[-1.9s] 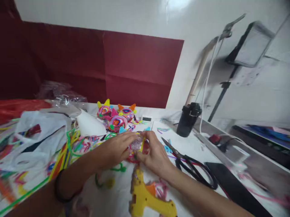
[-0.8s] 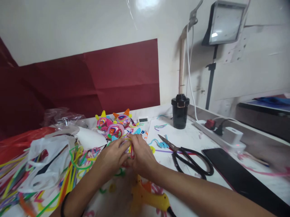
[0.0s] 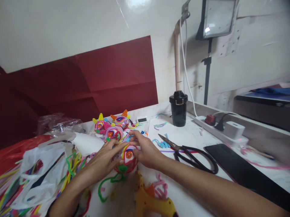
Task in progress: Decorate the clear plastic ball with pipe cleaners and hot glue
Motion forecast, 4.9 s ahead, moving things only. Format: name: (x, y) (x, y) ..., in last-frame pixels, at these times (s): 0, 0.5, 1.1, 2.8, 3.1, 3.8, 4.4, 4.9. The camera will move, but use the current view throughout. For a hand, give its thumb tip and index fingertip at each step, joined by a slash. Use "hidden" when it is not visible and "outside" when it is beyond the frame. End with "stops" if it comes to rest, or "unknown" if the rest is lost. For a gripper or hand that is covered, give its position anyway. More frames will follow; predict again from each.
clear ball decorated with pipe cleaners and blue ears: (126, 157) (125, 157) (124, 158) (124, 165) stops
right hand: (135, 152)/(128, 135) (138, 147)/(131, 142) (135, 152)/(130, 135) (130, 154)/(128, 159) (129, 154)/(129, 159) (131, 155)/(132, 160) (135, 156)/(132, 161) (132, 151)/(130, 157)

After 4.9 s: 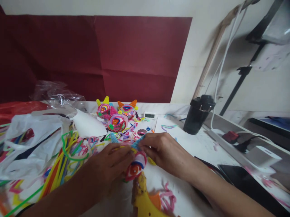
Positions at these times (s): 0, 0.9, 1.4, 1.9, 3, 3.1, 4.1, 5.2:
clear ball decorated with pipe cleaners and blue ears: (132, 162) (128, 160) (129, 160) (130, 159) (126, 162) stops
yellow hot glue gun: (144, 202) (143, 202) (142, 202) (138, 198) (171, 183) (171, 174) (167, 154) (164, 158)
left hand: (121, 165)/(136, 156) (122, 162)/(132, 154) (120, 160)/(132, 153) (120, 159)/(132, 154) (118, 160)/(131, 154) (118, 161)/(132, 154) (118, 162)/(130, 153) (116, 160)/(129, 153)
right hand: (143, 148)/(140, 154) outside/(149, 205) outside/(154, 203) (147, 213)/(146, 197) (187, 212)/(162, 169) (187, 202)/(163, 163) (174, 161)/(160, 156) (171, 168)/(158, 170)

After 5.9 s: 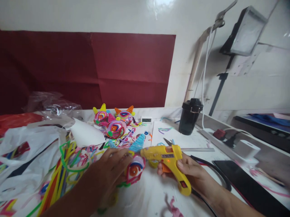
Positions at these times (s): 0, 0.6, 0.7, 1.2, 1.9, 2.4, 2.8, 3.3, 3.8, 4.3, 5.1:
yellow hot glue gun: (168, 157) (171, 159) (172, 160) outside outside stops
left hand: (119, 165)/(132, 158) (122, 166)/(132, 157) (122, 166)/(133, 158) (120, 165)/(133, 157) (121, 168)/(135, 159) (126, 170)/(135, 160) (123, 169)/(134, 160) (122, 169)/(134, 160) (123, 169)/(136, 159) (125, 169)/(136, 158) (127, 170)/(139, 161)
right hand: (177, 164)/(163, 156) (181, 167)/(163, 156) (181, 168)/(164, 157) outside/(178, 214) (151, 170)/(139, 167) (142, 161)/(136, 160) (143, 161)/(137, 160) (144, 161)/(137, 160) (145, 159)/(140, 160) (145, 159)/(140, 159) (144, 155)/(139, 158)

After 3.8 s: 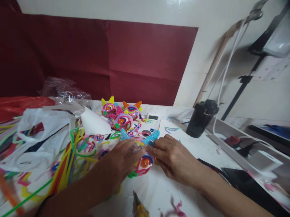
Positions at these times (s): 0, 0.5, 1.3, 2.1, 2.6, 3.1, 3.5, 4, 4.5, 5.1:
clear ball decorated with pipe cleaners and blue ears: (139, 159) (139, 158) (141, 158) (142, 157) (142, 157) (142, 156) (144, 152) stops
left hand: (130, 160)/(144, 152) (131, 160)/(144, 152) (134, 162)/(147, 155) (133, 161)/(148, 152) (133, 160)/(147, 152) (134, 159)/(146, 151) (138, 155)/(148, 148) (140, 154)/(148, 146) (138, 153)/(150, 146) (138, 154)/(150, 148)
right hand: (152, 154)/(147, 154) (153, 154)/(146, 153) (151, 150)/(146, 152) (151, 147)/(148, 152) (152, 146)/(147, 151) (153, 144)/(152, 153) (154, 142)/(151, 148) stops

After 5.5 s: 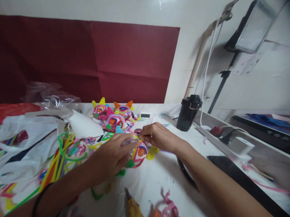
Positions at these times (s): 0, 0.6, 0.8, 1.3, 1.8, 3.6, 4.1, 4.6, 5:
left hand: (127, 152)/(139, 145) (128, 152)/(140, 144) (128, 152)/(140, 145) (129, 152)/(139, 145) (128, 153)/(140, 147) (128, 153)/(139, 145) (133, 154)/(133, 139) (128, 148)/(130, 146) (130, 147)/(131, 151)
right hand: (143, 138)/(143, 144) (144, 138)/(143, 145) (144, 138)/(145, 145) (144, 138)/(144, 144) (145, 139)/(145, 145) (146, 138)/(146, 145) (149, 137)/(147, 144) stops

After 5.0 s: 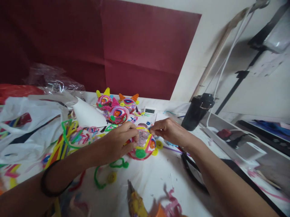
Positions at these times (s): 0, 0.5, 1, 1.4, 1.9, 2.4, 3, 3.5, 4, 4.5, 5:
left hand: (136, 141)/(137, 145) (136, 144)/(137, 148) (134, 149)/(136, 149) (131, 146)/(134, 148) (134, 146)/(133, 148) (132, 145)/(133, 150) (131, 142)/(134, 149) (129, 143)/(137, 150) (134, 144)/(147, 148) (138, 149)/(148, 143) (141, 147)/(152, 140)

